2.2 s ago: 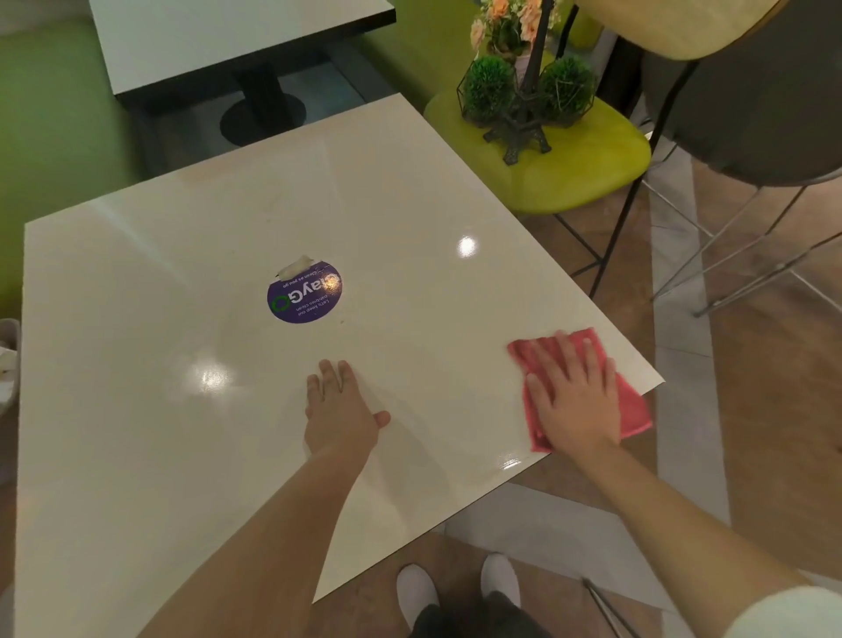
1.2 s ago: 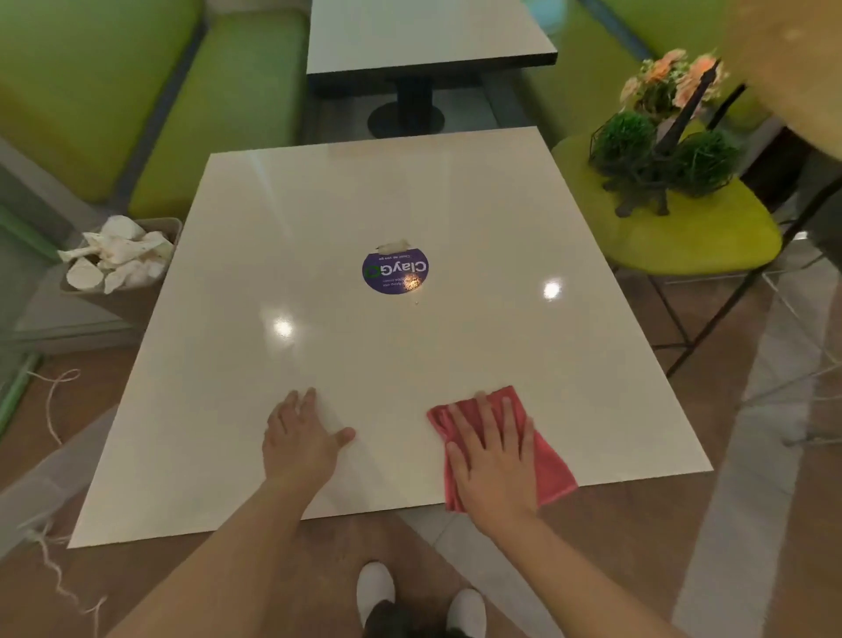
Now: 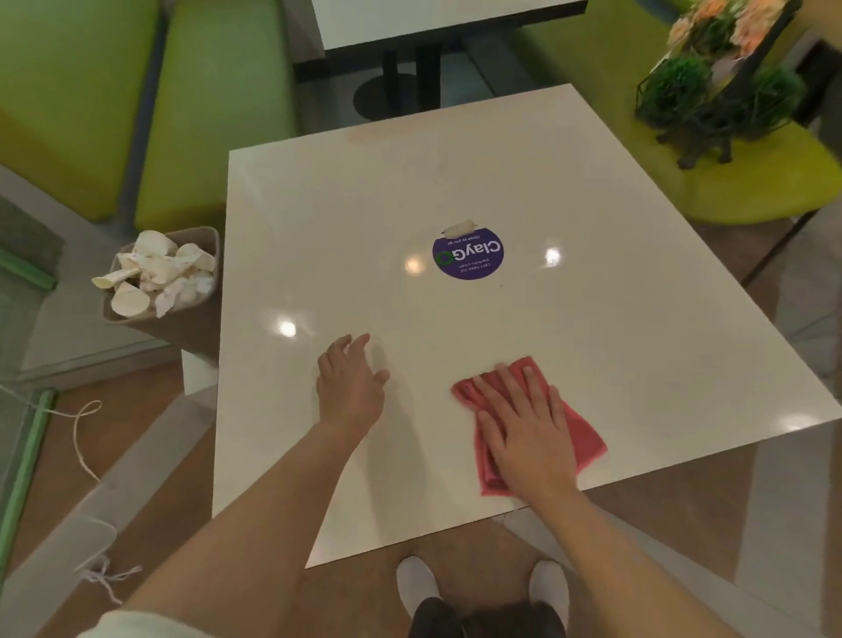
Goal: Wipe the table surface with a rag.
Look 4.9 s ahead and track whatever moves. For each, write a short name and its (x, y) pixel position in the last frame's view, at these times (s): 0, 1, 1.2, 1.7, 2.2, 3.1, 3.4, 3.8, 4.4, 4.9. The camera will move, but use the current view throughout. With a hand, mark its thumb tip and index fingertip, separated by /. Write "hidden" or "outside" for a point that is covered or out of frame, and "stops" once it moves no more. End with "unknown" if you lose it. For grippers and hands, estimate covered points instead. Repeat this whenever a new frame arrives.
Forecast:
red cleaning rag: (526, 426) (569, 353) (501, 354) (544, 315) (451, 302) (463, 282) (490, 279) (397, 276) (432, 201) (403, 195)
left hand: (380, 369)/(358, 332) (383, 369)/(350, 329) (382, 370)/(351, 329) (374, 321)/(351, 299) (382, 281)/(359, 245) (384, 278)/(360, 243) (375, 266)/(362, 240) (331, 235)/(343, 228) (349, 210)/(335, 186) (351, 212)/(332, 184)
right hand: (491, 413)/(484, 381) (538, 332)/(549, 307) (467, 336)/(475, 314) (515, 299)/(514, 275) (417, 293)/(415, 275) (434, 272)/(431, 251) (460, 264)/(469, 249) (367, 268)/(367, 250) (406, 189)/(406, 172) (374, 181)/(375, 171)

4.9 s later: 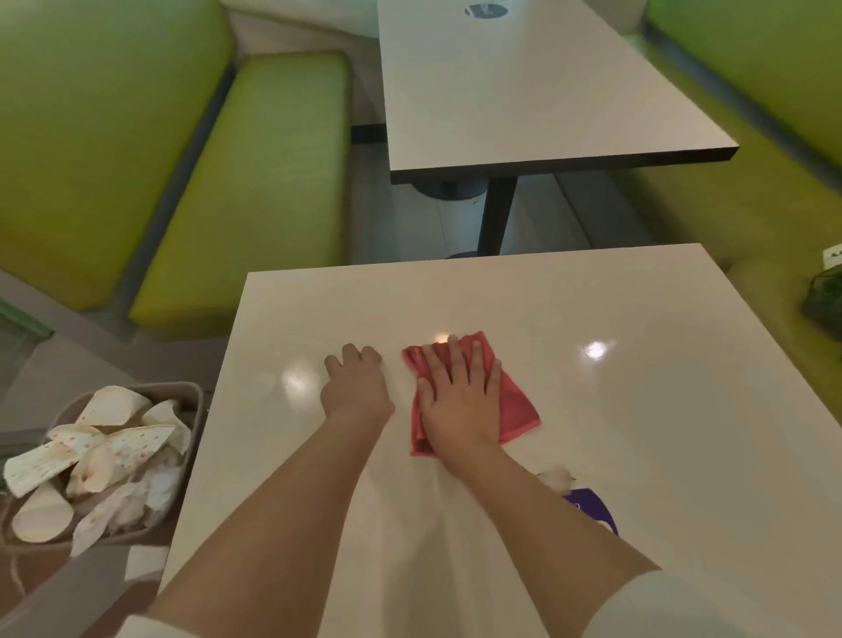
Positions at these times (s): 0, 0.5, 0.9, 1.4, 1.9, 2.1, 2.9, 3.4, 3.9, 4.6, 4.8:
red cleaning rag: (467, 395) (569, 365) (477, 356) (540, 328) (538, 312) (537, 304) (504, 286) (487, 316) (369, 360) (319, 320) (336, 315)
left hand: (389, 403)/(370, 355) (393, 403)/(373, 333) (391, 404)/(376, 321) (389, 406)/(378, 317) (390, 408)/(380, 311) (390, 407)/(380, 311) (389, 405)/(380, 308) (392, 402)/(356, 318) (240, 353)/(249, 337) (244, 365)/(225, 348) (245, 364)/(226, 348)
right hand: (429, 375)/(432, 345) (538, 337)/(554, 315) (442, 340)/(440, 311) (506, 308)/(513, 285) (508, 291)/(512, 269) (509, 279)/(524, 262) (474, 267)/(482, 247) (455, 299)/(458, 276) (332, 345)/(332, 317) (281, 307)/(291, 280) (300, 303)/(304, 279)

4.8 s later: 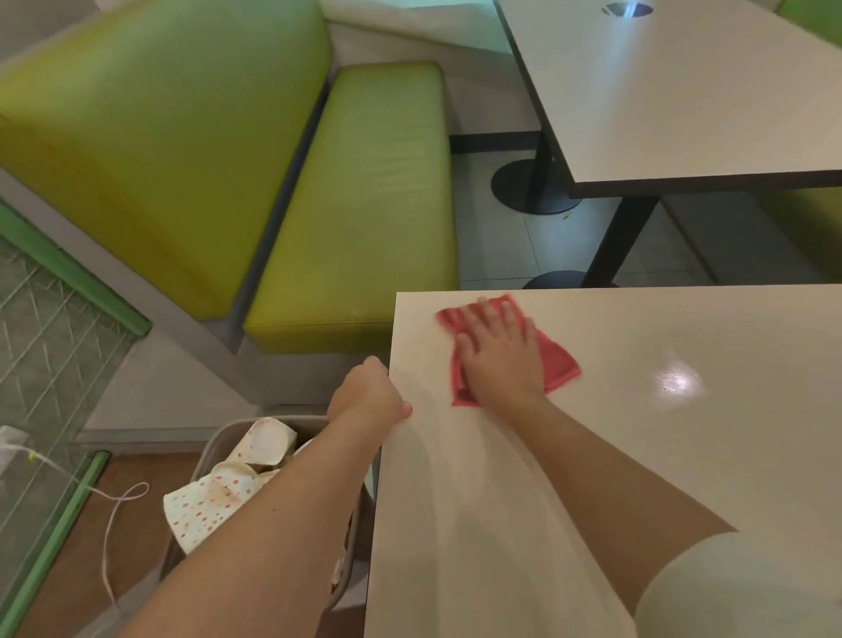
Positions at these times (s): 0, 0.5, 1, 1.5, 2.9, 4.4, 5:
red cleaning rag: (505, 350) (535, 321) (452, 347) (543, 360) (542, 405) (459, 501) (568, 474)
left hand: (407, 402)/(383, 381) (408, 402)/(386, 380) (406, 402)/(384, 378) (404, 401)/(389, 380) (373, 444)/(384, 441) (371, 490)/(386, 454) (362, 530)/(382, 521)
right hand: (467, 333)/(465, 305) (494, 302)/(497, 277) (412, 337)/(403, 313) (500, 340)/(505, 310) (498, 384)/(497, 351) (398, 488)/(392, 445) (515, 453)/(509, 410)

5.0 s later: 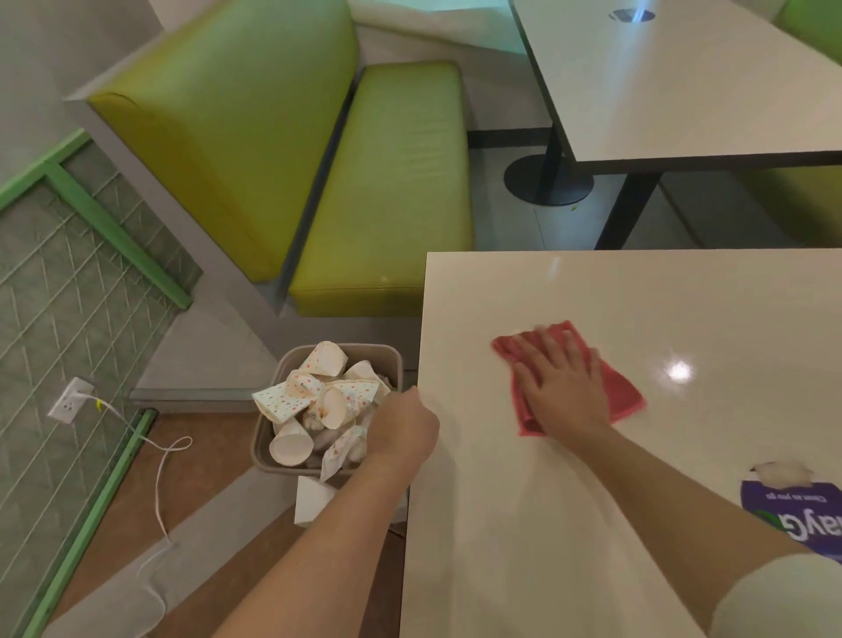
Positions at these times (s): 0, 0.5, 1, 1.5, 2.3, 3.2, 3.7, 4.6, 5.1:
red cleaning rag: (564, 379) (484, 440) (643, 456) (501, 513) (484, 596) outside outside outside outside
left hand: (407, 413)/(420, 412) (418, 410)/(430, 421) (447, 435)/(410, 430) (415, 454)/(414, 454) (386, 567)/(408, 579) outside/(406, 601) outside outside outside
right hand: (524, 363)/(520, 335) (440, 429)/(437, 401) (593, 426)/(598, 392) (452, 500)/(445, 461) (422, 590)/(414, 539) outside/(429, 621) outside/(607, 581) outside outside

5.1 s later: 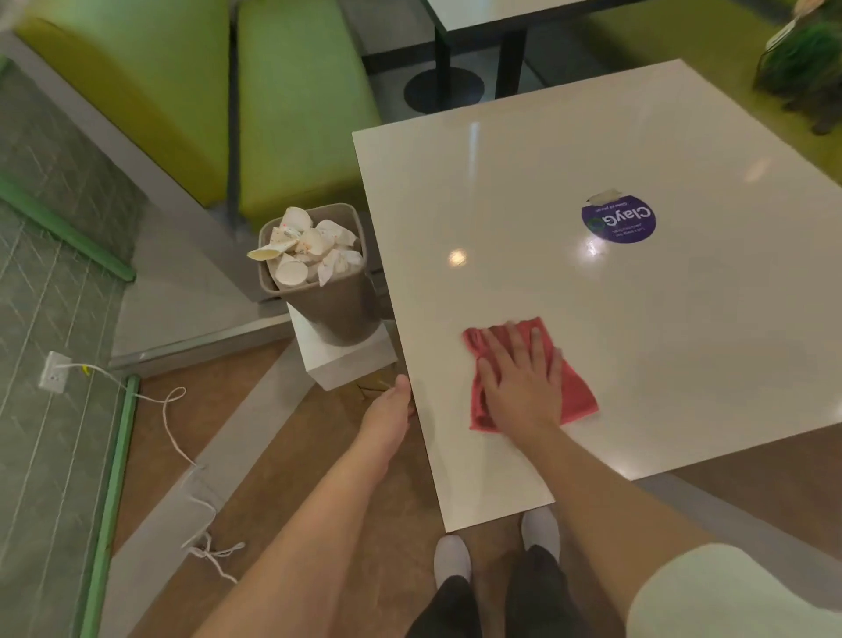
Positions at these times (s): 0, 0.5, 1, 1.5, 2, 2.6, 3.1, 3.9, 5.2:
red cleaning rag: (526, 376) (484, 390) (514, 435) (619, 411) (515, 463) (579, 434) (636, 428) (629, 426) (579, 433)
left hand: (402, 380)/(420, 388) (409, 382)/(423, 394) (435, 396)/(432, 406) (435, 420)/(446, 453) (442, 428)/(415, 440) (502, 511)/(424, 456) (499, 509)/(422, 455) (502, 506)/(427, 454) (500, 508)/(415, 448)
right hand: (486, 359)/(489, 328) (444, 377)/(439, 346) (467, 426)/(465, 386) (574, 399)/(567, 365) (471, 480)/(456, 440) (529, 428)/(523, 391) (591, 414)/(583, 378) (584, 408)/(577, 373) (529, 421)/(526, 383)

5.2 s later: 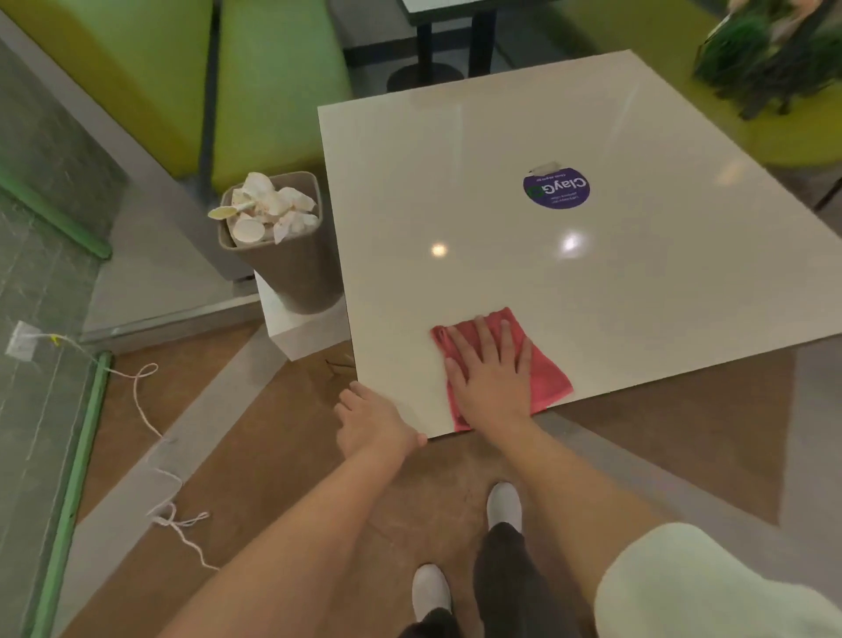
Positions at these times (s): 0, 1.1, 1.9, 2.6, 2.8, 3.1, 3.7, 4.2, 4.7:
red cleaning rag: (499, 370) (654, 322) (653, 292) (656, 276) (659, 257) (703, 262) (750, 263) (767, 272) (771, 273)
left hand: (423, 436)/(348, 382) (550, 304)/(553, 277) (691, 288)/(644, 270) (693, 292)/(651, 253) (704, 261)/(645, 233) (753, 262)/(691, 236) (792, 267)/(742, 236) (803, 269)/(762, 234) (705, 275)/(701, 271)
right hand: (453, 358)/(455, 327) (609, 316)/(597, 288) (722, 277)/(698, 251) (730, 270)/(709, 255) (779, 273)/(762, 258) outside outside outside (739, 273)/(726, 243)

